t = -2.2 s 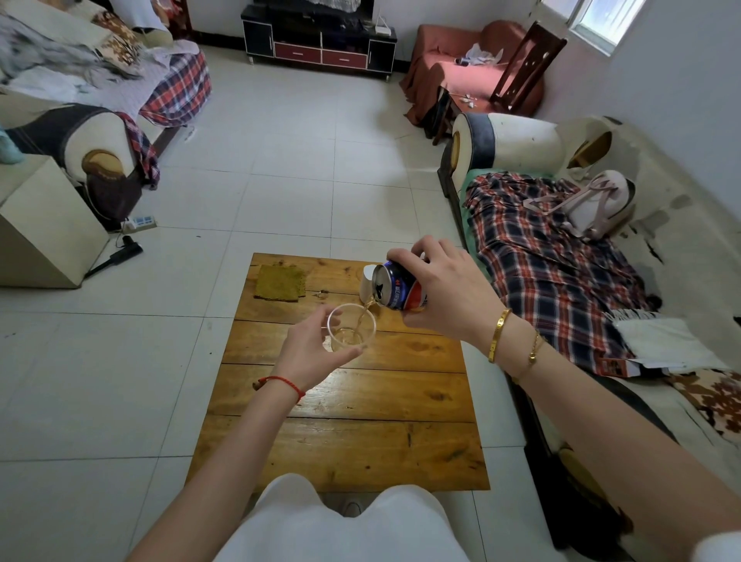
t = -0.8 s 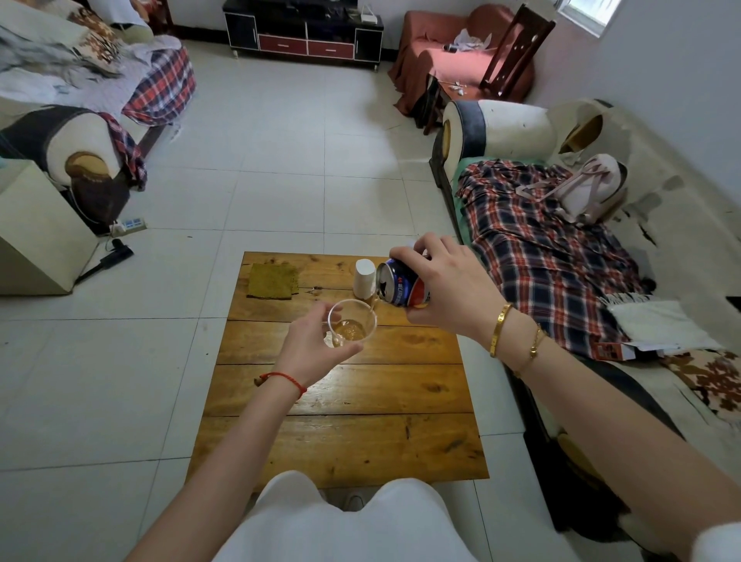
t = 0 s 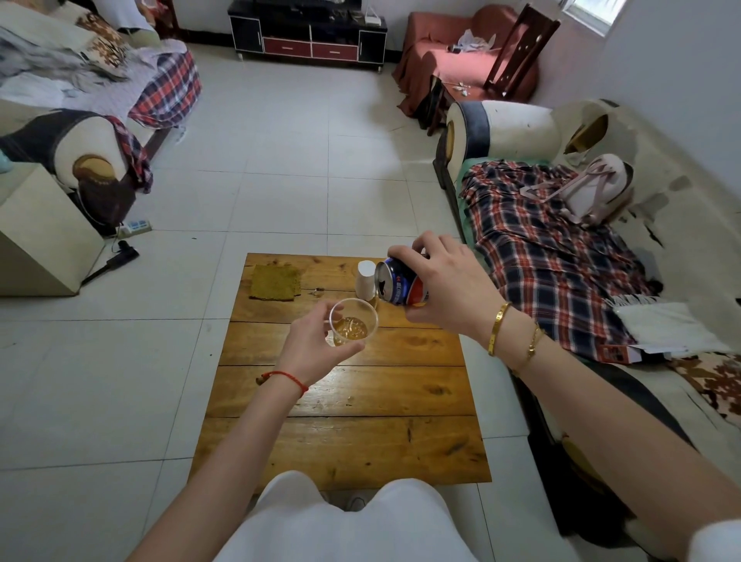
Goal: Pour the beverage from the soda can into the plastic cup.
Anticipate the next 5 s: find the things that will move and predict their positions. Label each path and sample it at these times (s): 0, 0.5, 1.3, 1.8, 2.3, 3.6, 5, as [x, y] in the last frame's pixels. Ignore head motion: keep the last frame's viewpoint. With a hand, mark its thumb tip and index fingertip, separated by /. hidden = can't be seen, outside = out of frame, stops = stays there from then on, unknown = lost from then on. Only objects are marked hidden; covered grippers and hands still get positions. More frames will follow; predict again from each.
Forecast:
blue Pepsi can: [401, 283] [401, 279] [406, 276] [407, 273] [407, 273] [401, 276] [405, 367]
clear plastic cup: [352, 323] [355, 321] [361, 318] [365, 317] [365, 319] [365, 319] [321, 369]
left hand: [367, 344]/[347, 308] [370, 341]/[348, 306] [378, 337]/[357, 303] [383, 336]/[362, 302] [383, 338]/[362, 304] [381, 339]/[361, 304] [339, 373]/[319, 354]
right hand: [404, 309]/[393, 251] [405, 306]/[392, 249] [410, 301]/[398, 243] [413, 298]/[400, 243] [415, 297]/[400, 243] [410, 297]/[391, 245] [393, 379]/[409, 355]

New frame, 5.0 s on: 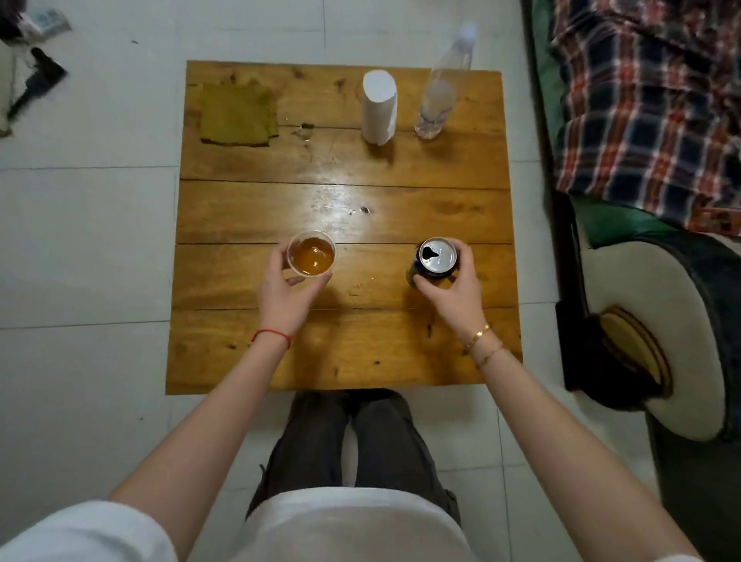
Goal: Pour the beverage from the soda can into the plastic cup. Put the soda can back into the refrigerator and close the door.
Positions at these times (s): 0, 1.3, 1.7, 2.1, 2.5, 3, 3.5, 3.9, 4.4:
blue Pepsi can: [433, 262] [421, 277] [422, 276] [424, 273] [406, 286] [216, 352] outside outside outside
clear plastic cup: [310, 256] [323, 281] [322, 284] [322, 284] [322, 284] [322, 284] [322, 284] hidden hidden
left hand: [332, 273]/[299, 242] [353, 303]/[322, 269] [390, 287]/[394, 274] [393, 278]/[403, 275] [381, 290]/[386, 294] [202, 361]/[221, 363] outside outside outside
right hand: [414, 281]/[440, 244] [415, 296]/[445, 260] [415, 297]/[433, 262] [417, 293]/[439, 260] [428, 295]/[431, 255] [220, 360]/[213, 311] outside outside outside

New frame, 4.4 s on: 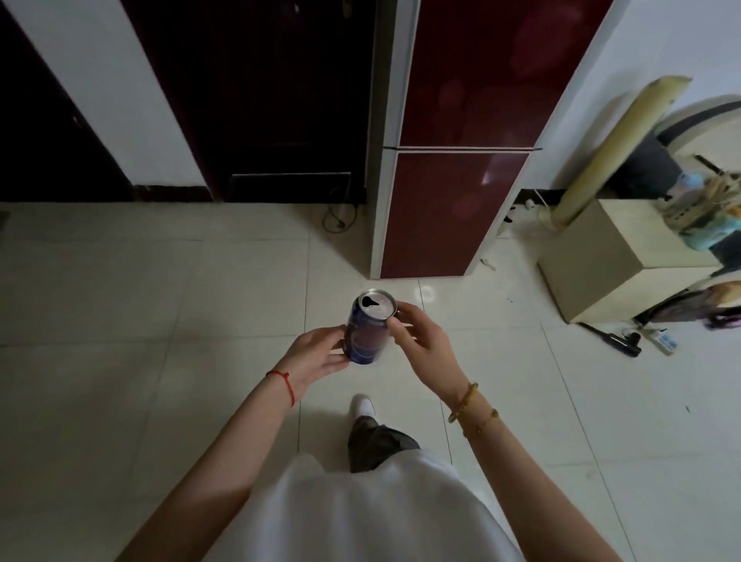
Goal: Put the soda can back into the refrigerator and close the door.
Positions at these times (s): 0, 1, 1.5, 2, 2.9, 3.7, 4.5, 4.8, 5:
blue Pepsi can: [369, 327] [345, 86] [337, 36] [348, 26] [417, 5] outside outside outside outside
dark red upper refrigerator door: [486, 72] [486, 72] [486, 72] outside [549, 19] [673, 55] outside stops
left hand: [350, 329]/[351, 333] [356, 136]/[342, 117] [351, 88]/[338, 64] [359, 77]/[347, 61] [420, 81]/[429, 52] [506, 77]/[522, 58] [668, 25]/outside [721, 8]/outside outside
right hand: [389, 320]/[385, 306] [360, 102]/[359, 104] [385, 41]/[384, 33] [388, 40]/[390, 30] [461, 87]/[479, 38] [590, 110]/[647, 87] outside outside outside

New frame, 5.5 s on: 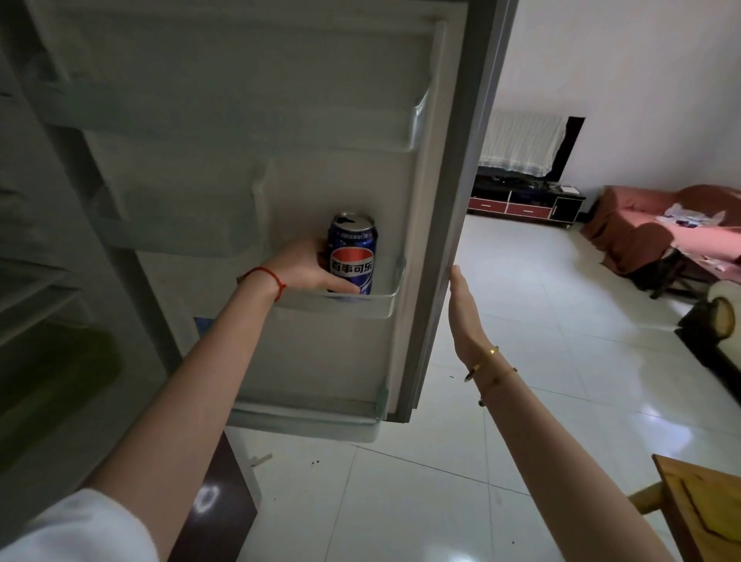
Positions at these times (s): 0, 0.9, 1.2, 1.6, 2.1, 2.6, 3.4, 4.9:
blue Pepsi can: [351, 255] [361, 301] [361, 301] [361, 301] [361, 301] hidden hidden hidden
dark red upper refrigerator door: [289, 209] [293, 222] [310, 248] [321, 290] [168, 412] outside outside outside
left hand: [358, 294]/[354, 260] [369, 359]/[358, 319] [376, 410]/[345, 356] [311, 482]/[263, 436] outside outside outside outside
right hand: [454, 269]/[434, 270] [457, 290]/[451, 280] [454, 330]/[454, 308] [428, 440]/[433, 378] outside/[287, 507] outside outside outside

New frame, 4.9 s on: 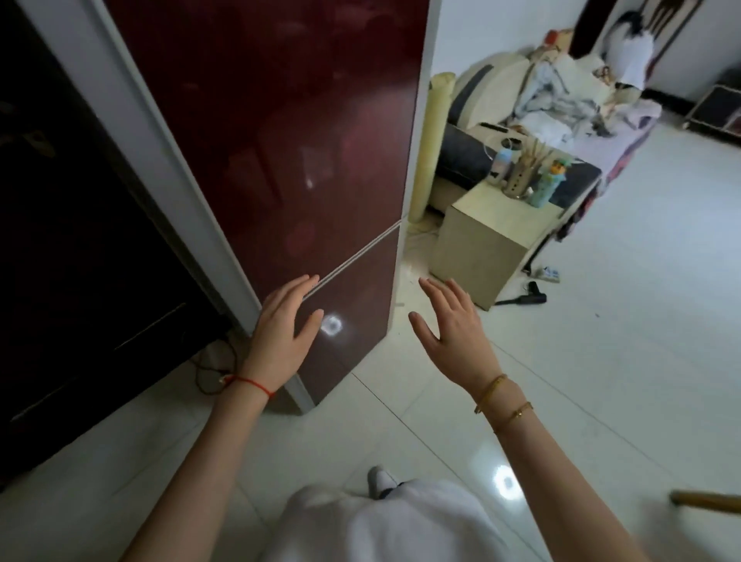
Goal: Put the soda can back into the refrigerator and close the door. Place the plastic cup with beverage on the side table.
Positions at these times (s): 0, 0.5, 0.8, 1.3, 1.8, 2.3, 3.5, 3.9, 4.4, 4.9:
left hand: [319, 309]/[316, 275] [423, 436]/[440, 403] outside/[586, 558] outside outside outside outside outside outside outside
right hand: [412, 313]/[423, 280] [543, 516]/[575, 483] outside unknown

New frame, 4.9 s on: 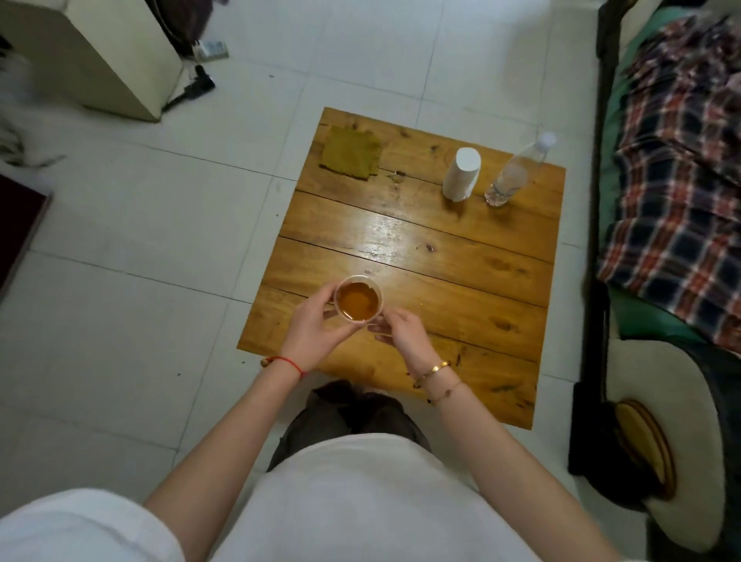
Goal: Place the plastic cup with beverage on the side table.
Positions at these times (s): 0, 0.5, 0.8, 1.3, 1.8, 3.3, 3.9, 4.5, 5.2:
clear plastic cup: [358, 301] [241, 310] [86, 310] outside outside outside outside outside outside
left hand: [366, 326]/[354, 284] [251, 339]/[224, 297] [85, 335]/[53, 294] outside outside outside outside outside outside
right hand: [385, 310]/[368, 316] [280, 315]/[260, 328] [134, 309]/[112, 326] outside outside outside outside outside outside

